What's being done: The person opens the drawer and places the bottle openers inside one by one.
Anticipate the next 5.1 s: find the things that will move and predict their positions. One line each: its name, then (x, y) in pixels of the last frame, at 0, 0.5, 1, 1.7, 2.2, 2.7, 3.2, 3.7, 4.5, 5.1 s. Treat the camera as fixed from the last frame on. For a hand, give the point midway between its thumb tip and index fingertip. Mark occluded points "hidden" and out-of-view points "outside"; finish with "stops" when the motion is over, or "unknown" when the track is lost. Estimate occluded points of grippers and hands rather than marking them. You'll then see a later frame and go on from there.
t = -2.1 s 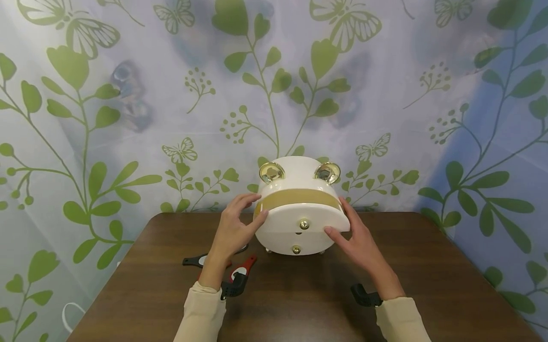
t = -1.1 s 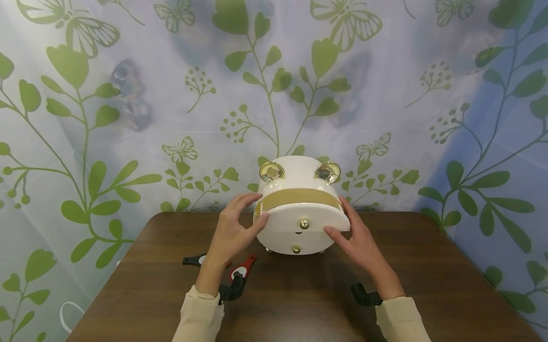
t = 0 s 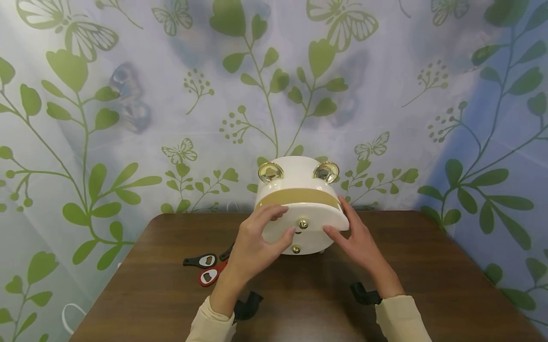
cream arched drawer with gold knob: (302, 217) (302, 217) (303, 216) (302, 211) (301, 206) (300, 202) stops
left hand: (295, 222) (301, 226) (307, 227) (306, 223) (305, 217) (304, 212) (302, 213) (302, 225) (304, 232) (305, 231)

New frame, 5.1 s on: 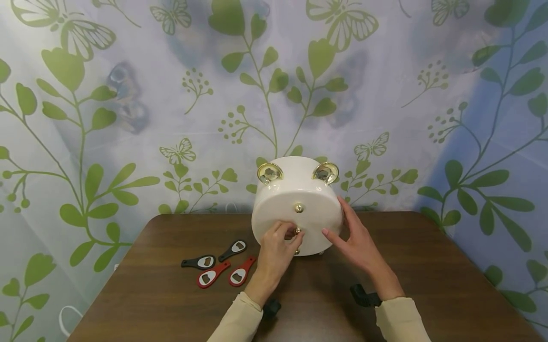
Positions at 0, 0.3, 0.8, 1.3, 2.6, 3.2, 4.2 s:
cream rectangular drawer with gold knob: (300, 231) (300, 231) (300, 231) (300, 231) (300, 235) (301, 238) (302, 244)
left hand: (305, 232) (305, 233) (304, 233) (304, 234) (305, 248) (306, 253) (307, 265)

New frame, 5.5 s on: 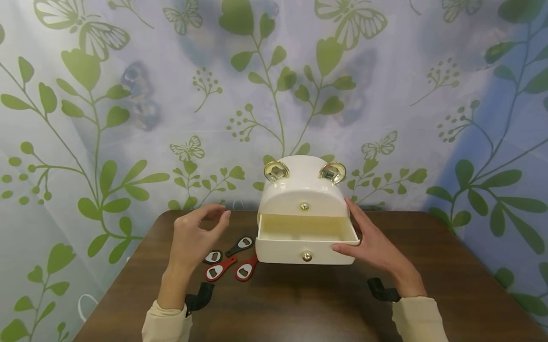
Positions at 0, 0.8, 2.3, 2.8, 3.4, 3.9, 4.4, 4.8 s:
left hand: (230, 214) (217, 214) (236, 234) (239, 239) (239, 246) stops

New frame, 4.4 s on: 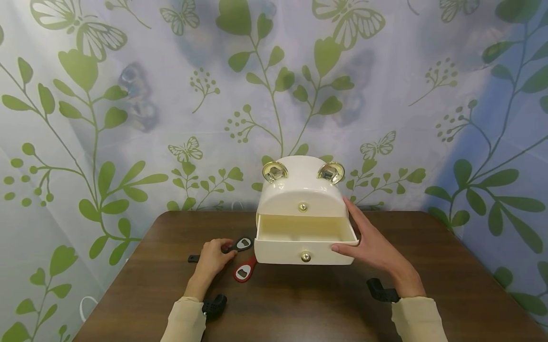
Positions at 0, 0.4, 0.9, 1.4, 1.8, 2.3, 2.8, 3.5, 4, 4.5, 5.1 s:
black bottle opener: (240, 246) (240, 247) (237, 243) (231, 234) (228, 227) (227, 221) (228, 218) (238, 214) (249, 216) (263, 221) (271, 226)
left hand: (237, 249) (238, 249) (236, 247) (230, 238) (226, 230) (225, 224) (226, 222) (234, 220) (244, 223) (259, 227) (268, 231)

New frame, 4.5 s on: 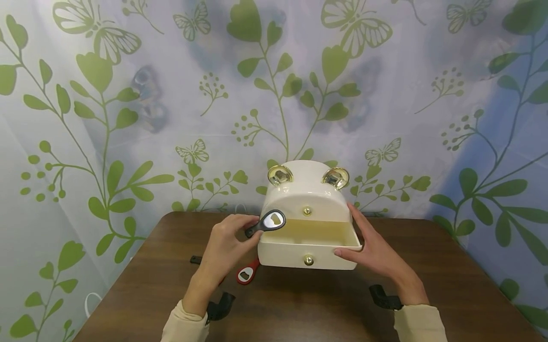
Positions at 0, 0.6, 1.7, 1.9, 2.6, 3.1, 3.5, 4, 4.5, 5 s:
black bottle opener: (267, 223) (275, 229) (264, 234) (265, 233) (274, 234) stops
left hand: (263, 229) (272, 233) (274, 234) (274, 233) (275, 235) (259, 227) (246, 222) (235, 222) (225, 223) (223, 230)

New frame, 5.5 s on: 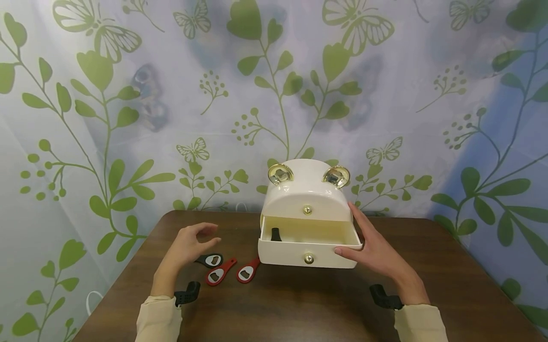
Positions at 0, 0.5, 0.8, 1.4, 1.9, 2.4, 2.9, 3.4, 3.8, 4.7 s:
black bottle opener: (210, 260) (210, 260) (210, 260) (211, 260) (210, 259) (213, 257) (216, 256) (217, 255) (216, 250) (220, 236)
left hand: (221, 235) (217, 240) (216, 245) (217, 254) (218, 259) (222, 260) (225, 257) (226, 255) (225, 250) (228, 237)

